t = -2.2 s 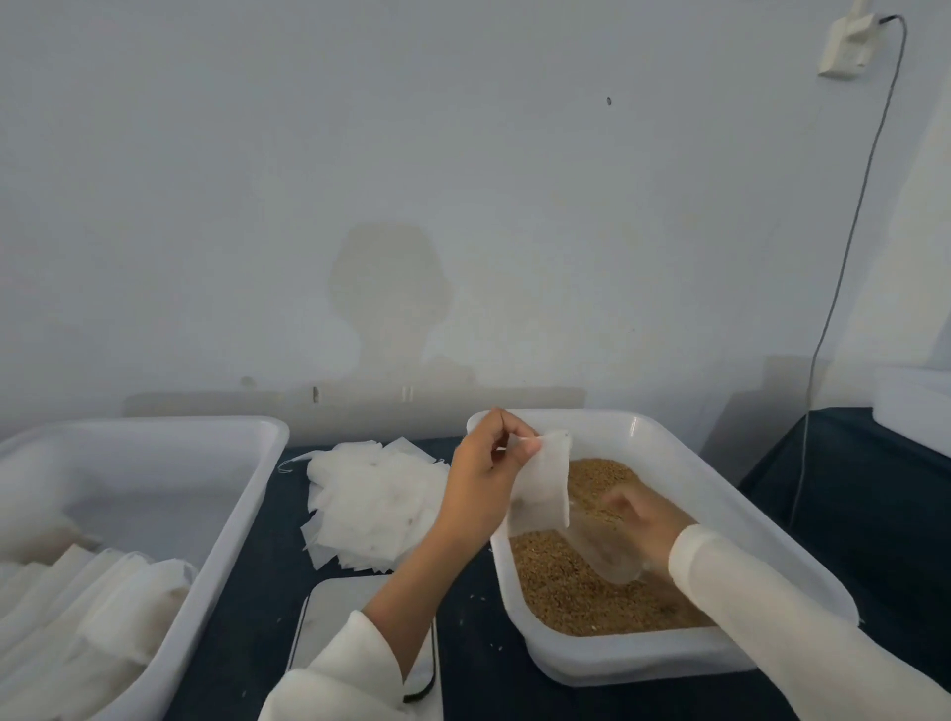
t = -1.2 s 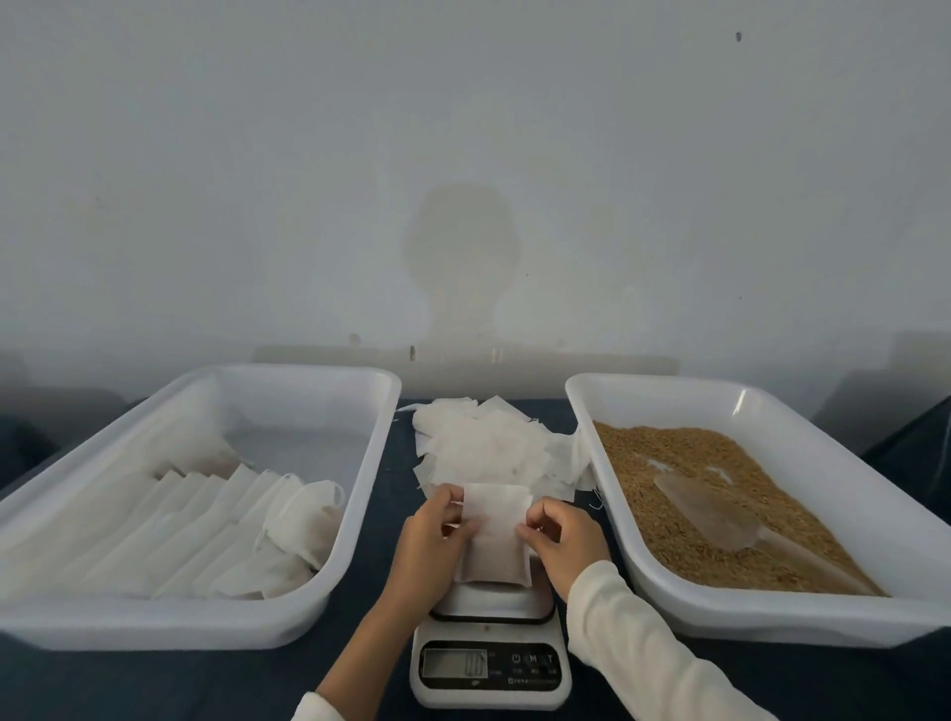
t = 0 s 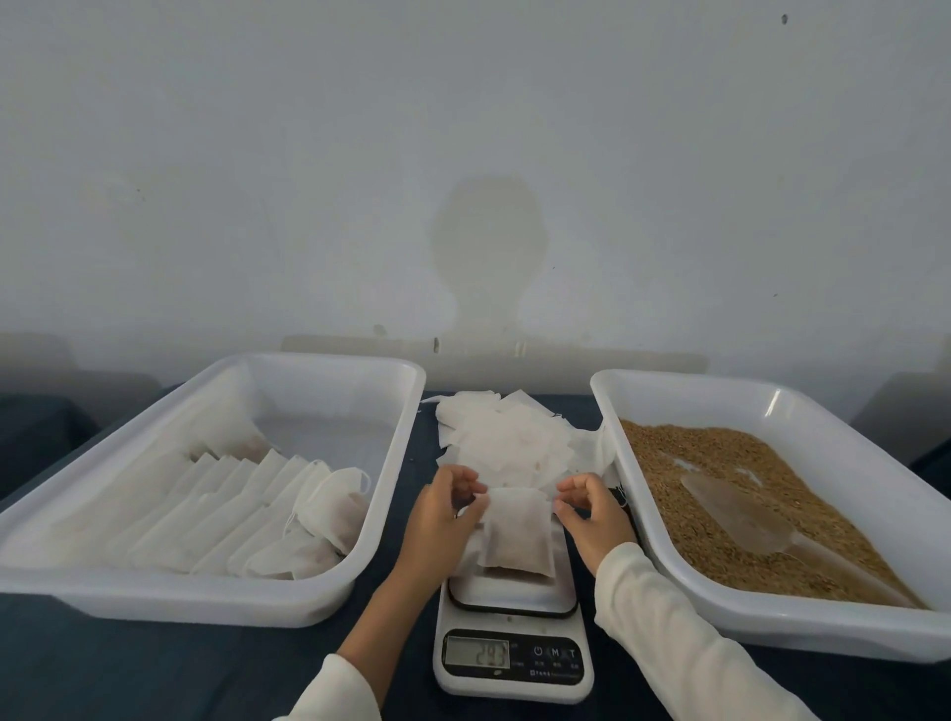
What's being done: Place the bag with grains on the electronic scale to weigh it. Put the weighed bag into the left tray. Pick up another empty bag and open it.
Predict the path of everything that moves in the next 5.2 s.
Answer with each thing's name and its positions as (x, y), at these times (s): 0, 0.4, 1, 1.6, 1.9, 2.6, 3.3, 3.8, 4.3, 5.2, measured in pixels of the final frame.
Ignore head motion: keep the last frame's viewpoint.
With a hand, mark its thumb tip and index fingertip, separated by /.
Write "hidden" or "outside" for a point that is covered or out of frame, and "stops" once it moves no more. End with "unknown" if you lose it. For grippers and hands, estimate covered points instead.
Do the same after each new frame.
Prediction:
small white filter bag: (519, 532) (517, 531) (394, 418) (270, 440) (267, 442) (256, 441) stops
small white filter bag: hidden hidden hidden hidden hidden hidden (529, 358) (651, 409) (732, 510) (736, 506)
left hand: (490, 496)/(481, 477) (528, 508)/(494, 468) (387, 390)/(361, 394) (257, 421)/(254, 421) (245, 405)/(238, 396) (362, 387)/(362, 385) (495, 407)/(483, 385) (623, 394)/(627, 414) (739, 472)/(722, 493) (705, 473)/(720, 473)
right hand: (553, 504)/(557, 492) (532, 496)/(539, 477) (416, 397)/(414, 380) (358, 461)/(343, 456) (385, 438)/(364, 430) (494, 461)/(489, 429) (558, 344)/(571, 361) (676, 405)/(669, 412) (718, 454)/(732, 480) (737, 478)/(741, 490)

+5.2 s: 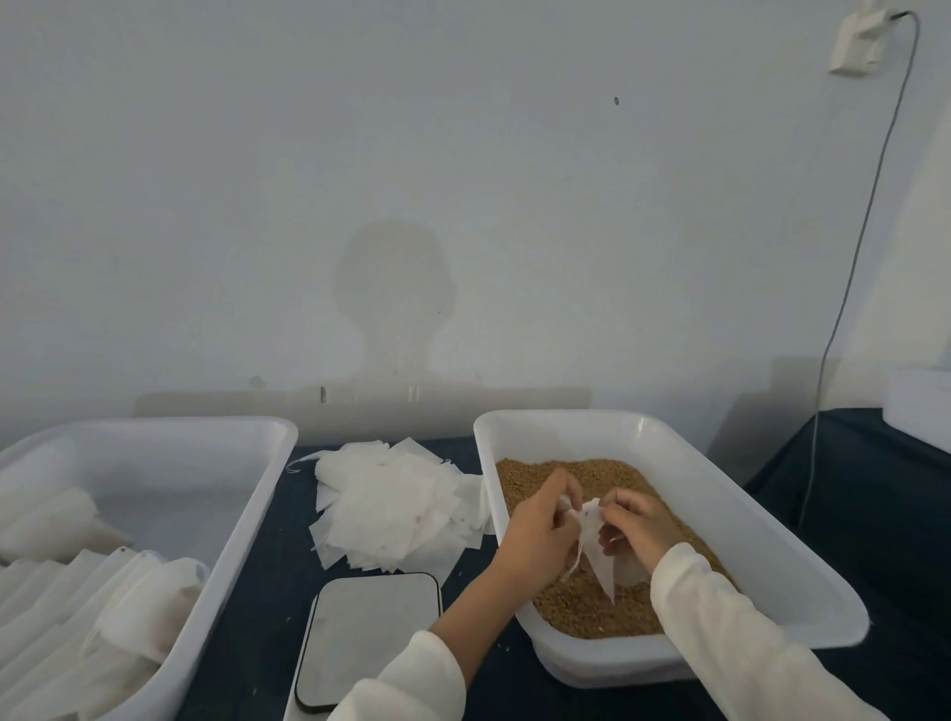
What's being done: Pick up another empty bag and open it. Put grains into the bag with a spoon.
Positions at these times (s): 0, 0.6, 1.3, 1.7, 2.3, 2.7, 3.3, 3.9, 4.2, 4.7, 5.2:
clear plastic scoop: (630, 568) (637, 562) (641, 599) (671, 537) (677, 494) (666, 488) (655, 566) (655, 555) (669, 511) (641, 480) (659, 510)
small white filter bag: (596, 544) (588, 546) (556, 509) (563, 530) (578, 534) (573, 550) (560, 518) (555, 523) (559, 534) (557, 538) (555, 512)
left hand: (567, 515)/(578, 514) (578, 541)/(582, 541) (531, 487)/(549, 481) (560, 492)/(555, 497) (585, 499)/(582, 506) (601, 504)/(586, 516) (536, 469)/(535, 479) (549, 481)/(549, 492) (564, 495)/(560, 505) (561, 497)/(556, 515) (534, 456)/(534, 471)
right hand: (599, 514)/(601, 527) (661, 584)/(668, 570) (684, 590)/(657, 570) (729, 557)/(714, 550) (733, 479)/(717, 466) (717, 462)/(701, 446) (706, 548)/(684, 539) (714, 565)/(682, 542) (734, 511)/(705, 490) (689, 447)/(670, 435) (715, 538)/(715, 539)

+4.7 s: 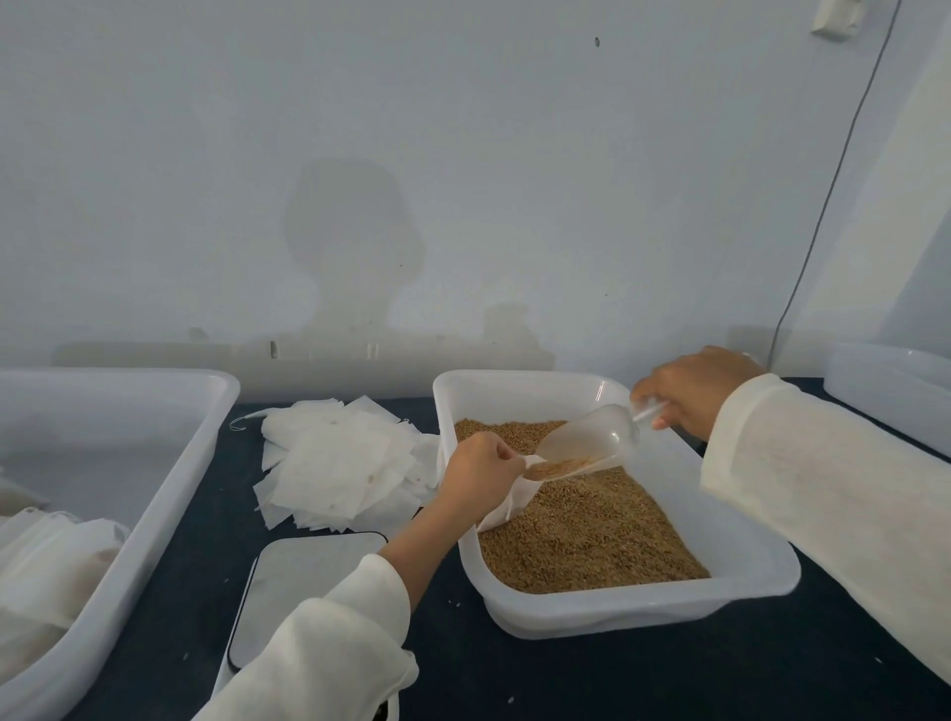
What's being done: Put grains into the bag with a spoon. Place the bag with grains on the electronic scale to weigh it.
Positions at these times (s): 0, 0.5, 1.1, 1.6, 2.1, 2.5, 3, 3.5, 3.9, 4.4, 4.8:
clear plastic scoop: (597, 440) (613, 469) (577, 528) stops
small white filter bag: (511, 497) (511, 471) (503, 465) (368, 508) (329, 552) (328, 558) (328, 558) (328, 558) (328, 553) (138, 415) (26, 471)
left hand: (518, 457)/(511, 474) (491, 414)/(491, 430) (468, 404)/(472, 419) (330, 429)/(347, 450) (316, 537)/(312, 518) (274, 520)/(254, 488) (260, 521)/(255, 500) (321, 524)/(302, 498) (339, 510)/(330, 491) (125, 390)/(101, 399) outside
right hand: (646, 407)/(629, 395) (665, 496)/(665, 497) (530, 496)/(528, 459) (370, 494)/(384, 503) (343, 532)/(364, 548) (385, 519)/(386, 501) (400, 525)/(400, 508) (368, 518)/(377, 499) (338, 503)/(341, 481) (282, 441)/(274, 429) (307, 457)/(295, 453)

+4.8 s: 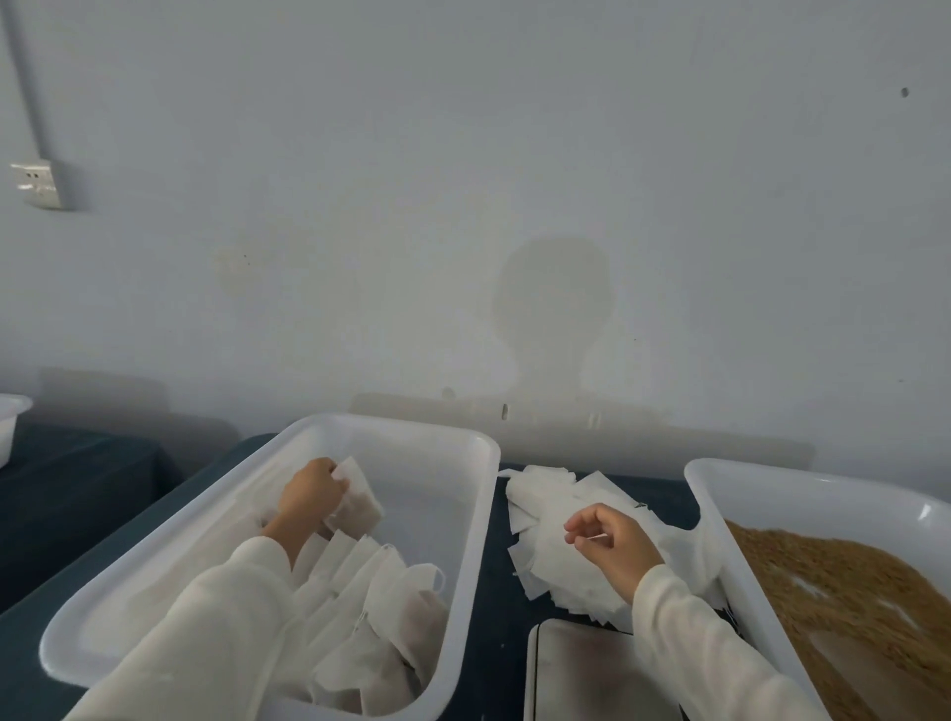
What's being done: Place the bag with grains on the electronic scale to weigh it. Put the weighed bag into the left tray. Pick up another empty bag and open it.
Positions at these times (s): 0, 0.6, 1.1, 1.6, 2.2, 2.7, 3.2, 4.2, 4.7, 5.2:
clear plastic scoop: (884, 681) (884, 681) (884, 681) (884, 681) (884, 681) (884, 681) (884, 681) outside outside outside
small white filter bag: (354, 500) (333, 508) stops
small white filter bag: hidden (574, 550) (580, 546) (774, 514) (936, 704) outside outside (904, 630) (927, 660) (872, 647)
left hand: (341, 479)/(339, 484) (416, 441)/(411, 431) (463, 470)/(455, 464) (714, 500)/(695, 478) (949, 663)/(934, 674) outside outside (917, 659)/(917, 673) (882, 645)/(919, 666) (832, 606)/(845, 585)
right hand: (576, 537)/(568, 532) (576, 567)/(580, 516) (617, 527)/(604, 513) (772, 499)/(811, 511) (936, 642)/outside (941, 644)/(947, 678) (943, 649)/(931, 675) outside outside outside

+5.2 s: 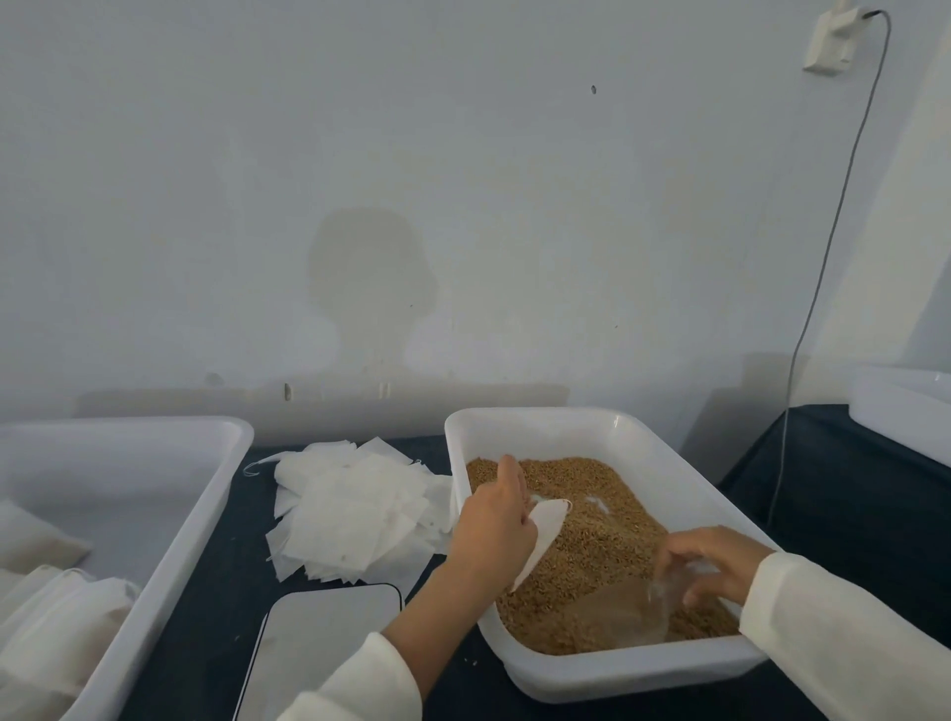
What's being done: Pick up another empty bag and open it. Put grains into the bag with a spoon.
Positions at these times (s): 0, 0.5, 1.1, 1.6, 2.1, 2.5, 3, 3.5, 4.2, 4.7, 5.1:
clear plastic scoop: (627, 610) (650, 521) (653, 502) (643, 488) (653, 541) (607, 608) (638, 507) (631, 502) (614, 545) (579, 589) (579, 589)
small white filter bag: (541, 535) (548, 542) (550, 550) (559, 564) (528, 521) (519, 518) (534, 547) (534, 551) (521, 512) (447, 533) (358, 589)
left hand: (519, 511)/(526, 491) (544, 504)/(547, 508) (576, 515)/(564, 521) (557, 519)/(553, 525) (496, 465)/(503, 470) (494, 466)/(499, 474) (536, 510)/(534, 521) (535, 512)/(528, 527) (487, 455)/(493, 466) (422, 470)/(427, 487) (343, 517)/(339, 540)
right hand: (682, 598)/(664, 587) (716, 523)/(701, 513) (714, 459)/(695, 464) (688, 431)/(661, 432) (713, 504)/(682, 498) (647, 581)/(627, 574) (714, 506)/(694, 493) (693, 475)/(670, 460) (666, 559)/(660, 547) (504, 552)/(500, 517) (357, 583)/(377, 584)

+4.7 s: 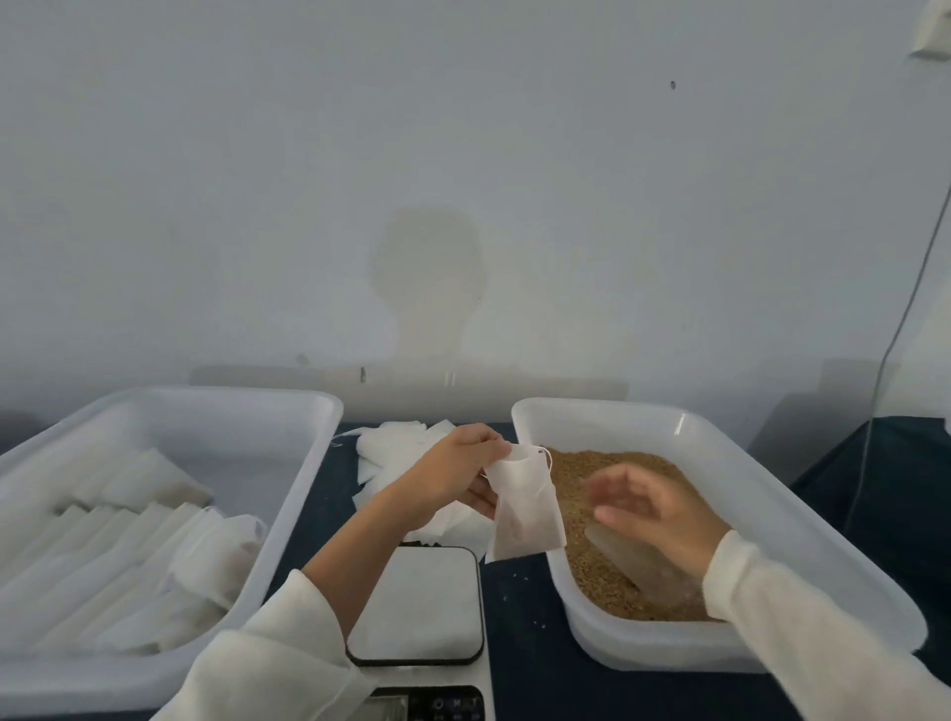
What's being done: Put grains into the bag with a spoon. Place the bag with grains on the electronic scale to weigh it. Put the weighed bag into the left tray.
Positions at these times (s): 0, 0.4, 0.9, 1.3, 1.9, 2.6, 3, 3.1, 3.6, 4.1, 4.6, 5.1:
small white filter bag: (525, 504) (447, 545) (449, 564) (436, 575) (435, 581) (434, 582) (425, 555) (411, 524) (230, 427) (171, 474) (165, 485) (165, 485)
left hand: (505, 445)/(509, 461) (435, 481)/(433, 500) (424, 556)/(414, 564) (406, 564)/(397, 548) (357, 541)/(349, 522) (430, 561)/(408, 519) (446, 543)/(423, 501) (424, 506)/(407, 487) (234, 412)/(206, 410) (159, 467)/(155, 467) (210, 428)/(203, 414) (369, 452)/(366, 451)
right hand: (579, 525)/(575, 494) (447, 538)/(466, 540) (470, 553)/(481, 564) (457, 576)/(464, 573) (496, 565)/(494, 533) (458, 560)/(460, 534) (434, 529)/(437, 512) (420, 500)/(422, 489) (268, 433)/(267, 408) (236, 481)/(227, 473) (424, 438)/(416, 434) (447, 529)/(413, 491)

